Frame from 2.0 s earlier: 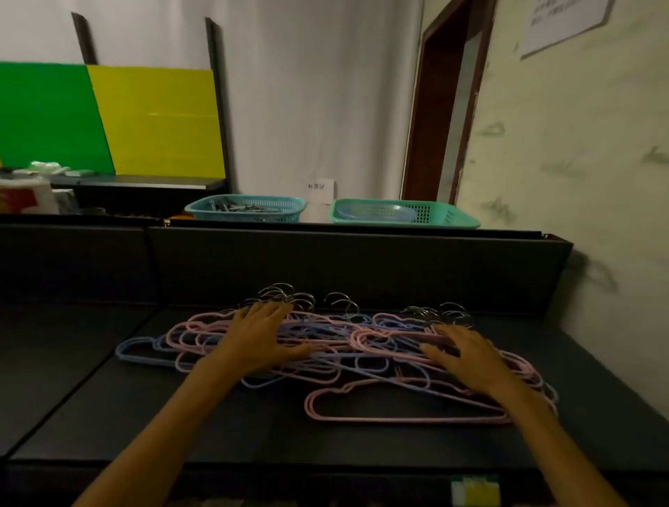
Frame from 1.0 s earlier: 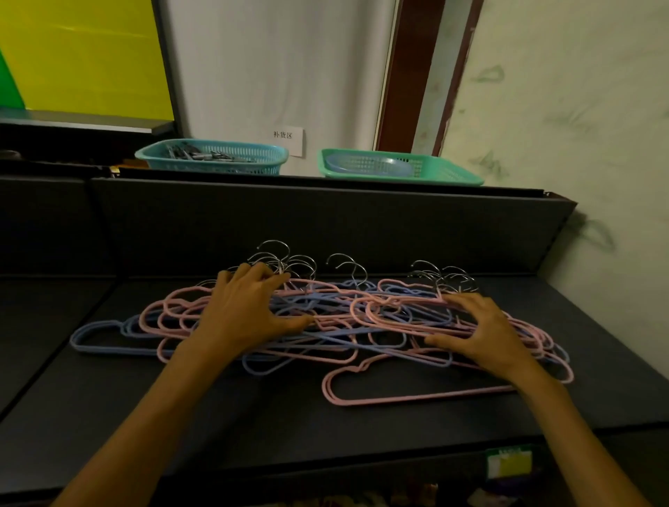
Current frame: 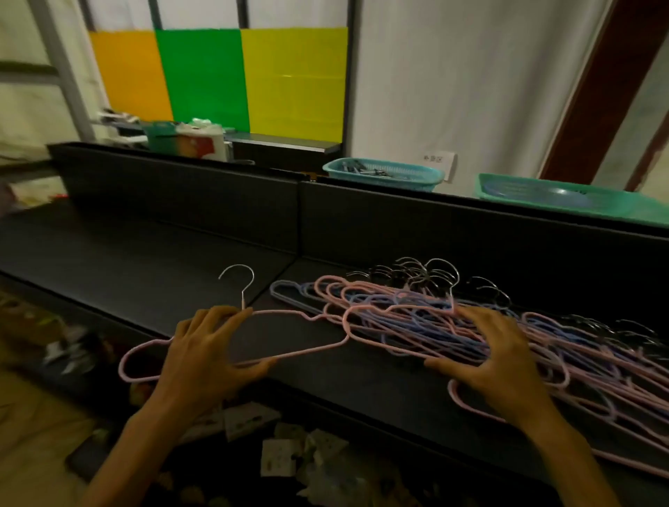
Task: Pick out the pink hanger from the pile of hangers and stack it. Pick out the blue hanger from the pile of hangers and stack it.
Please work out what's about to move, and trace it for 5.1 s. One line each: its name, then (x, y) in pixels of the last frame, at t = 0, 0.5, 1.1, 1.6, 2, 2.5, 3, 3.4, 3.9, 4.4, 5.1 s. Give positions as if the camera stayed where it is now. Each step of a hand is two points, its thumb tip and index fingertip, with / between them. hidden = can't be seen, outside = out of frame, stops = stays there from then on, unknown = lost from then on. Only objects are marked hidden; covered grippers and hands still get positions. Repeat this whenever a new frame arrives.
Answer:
pink hanger: (238, 340) (50, 314) (51, 257) (133, 256) stops
pink hanger: (453, 337) (236, 295) (169, 256) (196, 256) (163, 257) (120, 253) (126, 255) stops
left hand: (274, 359)/(251, 312) (69, 326)/(77, 292) (45, 266)/(76, 239) (123, 262)/(145, 237) (96, 255)/(118, 230) (56, 242)/(79, 213) (70, 241)/(93, 214) (94, 245)/(118, 219) (150, 297)/(187, 259) (270, 377)/(310, 319) (488, 349)/(496, 293)
right hand: (427, 361)/(453, 302) (195, 315)/(246, 269) (134, 268)/(179, 236) (164, 261)/(205, 237) (131, 261)/(170, 238) (87, 258)/(130, 235) (93, 256)/(139, 237) (119, 256)/(148, 240) (165, 336)/(210, 313) (319, 481)/(382, 460) (595, 406)/(642, 381)

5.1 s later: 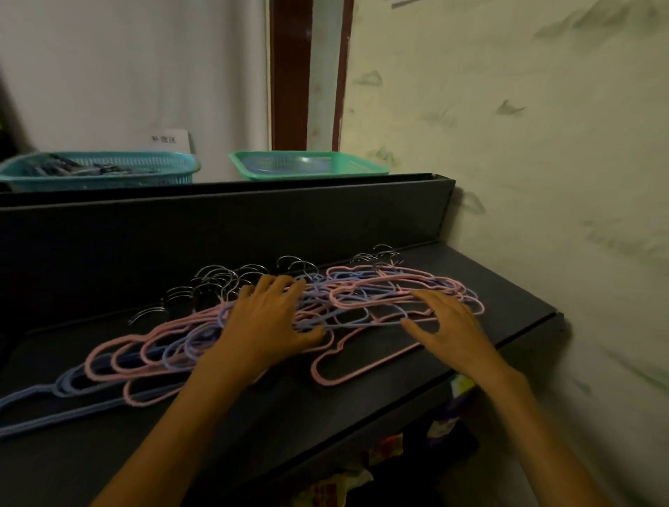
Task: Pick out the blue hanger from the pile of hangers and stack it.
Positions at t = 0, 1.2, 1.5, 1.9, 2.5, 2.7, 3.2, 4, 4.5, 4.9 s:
blue hanger: hidden (318, 314) (297, 323) (237, 367) outside outside hidden hidden hidden hidden
pink hanger: (402, 293) (404, 286) (403, 283) (394, 282) (262, 329) (139, 386) outside outside outside outside
left hand: (327, 325)/(309, 270) (355, 329)/(317, 283) (341, 335)/(295, 288) (297, 370)/(237, 328) outside outside unknown
right hand: (400, 321)/(411, 287) (406, 299)/(390, 265) (405, 301)/(392, 263) (395, 305)/(380, 261) (250, 372)/(246, 301) (113, 448)/(117, 352) outside outside outside unknown

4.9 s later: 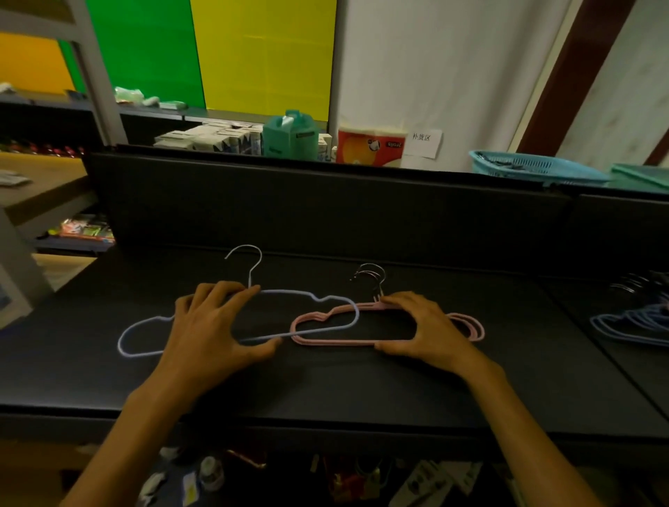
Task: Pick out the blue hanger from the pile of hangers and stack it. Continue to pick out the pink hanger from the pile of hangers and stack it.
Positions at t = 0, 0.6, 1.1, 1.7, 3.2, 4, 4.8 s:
blue hanger: (243, 318) (214, 313) (174, 314) stops
left hand: (276, 344)/(258, 283) (247, 335)/(233, 278) (195, 333)/(194, 284) (244, 309)/(244, 260) outside outside outside
right hand: (375, 345)/(380, 293) (361, 307)/(370, 272) (315, 303)/(331, 272) (345, 320)/(365, 287) outside outside outside

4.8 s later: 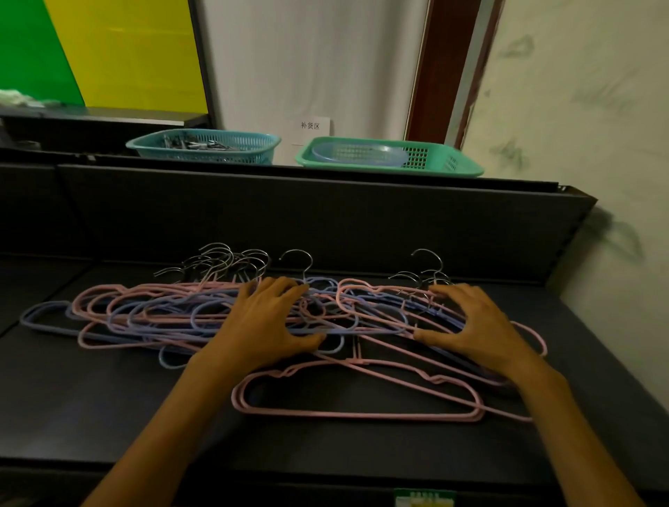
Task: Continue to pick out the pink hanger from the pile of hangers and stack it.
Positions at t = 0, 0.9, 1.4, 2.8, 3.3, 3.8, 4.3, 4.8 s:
blue hanger: (287, 316) (255, 321) outside outside outside outside outside outside
pink hanger: (439, 313) (441, 322) (248, 330) outside outside outside outside outside
left hand: (324, 332)/(311, 276) (292, 351)/(270, 293) (9, 417)/(8, 340) outside outside outside outside outside
right hand: (418, 336)/(428, 284) (412, 347)/(432, 286) (207, 370)/(248, 293) outside outside outside outside outside

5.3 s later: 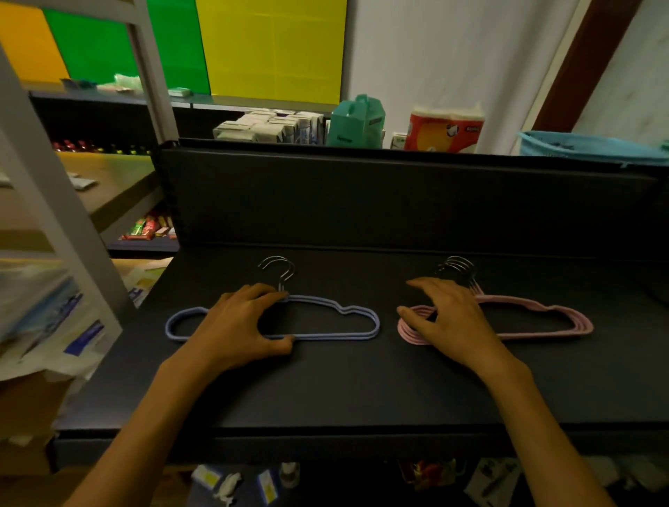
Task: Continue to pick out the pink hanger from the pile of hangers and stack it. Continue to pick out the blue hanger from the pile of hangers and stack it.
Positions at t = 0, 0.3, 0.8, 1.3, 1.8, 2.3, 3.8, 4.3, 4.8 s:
left hand: (299, 341)/(292, 285) (309, 328)/(299, 274) (468, 315)/(456, 260) outside outside outside outside outside outside
right hand: (398, 308)/(407, 275) (401, 310)/(410, 274) (547, 341)/(557, 298) outside outside outside outside outside outside

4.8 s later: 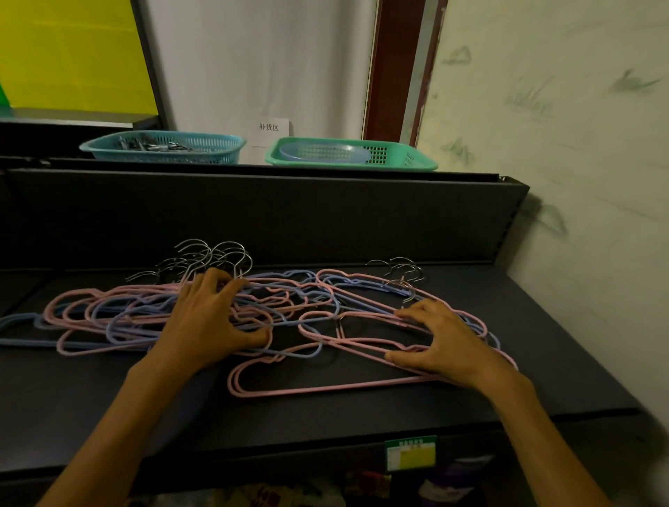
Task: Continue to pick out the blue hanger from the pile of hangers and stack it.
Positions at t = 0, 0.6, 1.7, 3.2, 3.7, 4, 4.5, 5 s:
blue hanger: (225, 305) (232, 309) outside outside outside outside outside outside
pink hanger: (403, 337) (416, 351) (245, 320) outside outside outside outside outside
left hand: (271, 333)/(250, 274) (274, 335)/(254, 275) outside outside outside outside outside outside
right hand: (387, 355)/(392, 308) (405, 378)/(400, 319) (216, 355)/(235, 282) outside outside outside outside outside

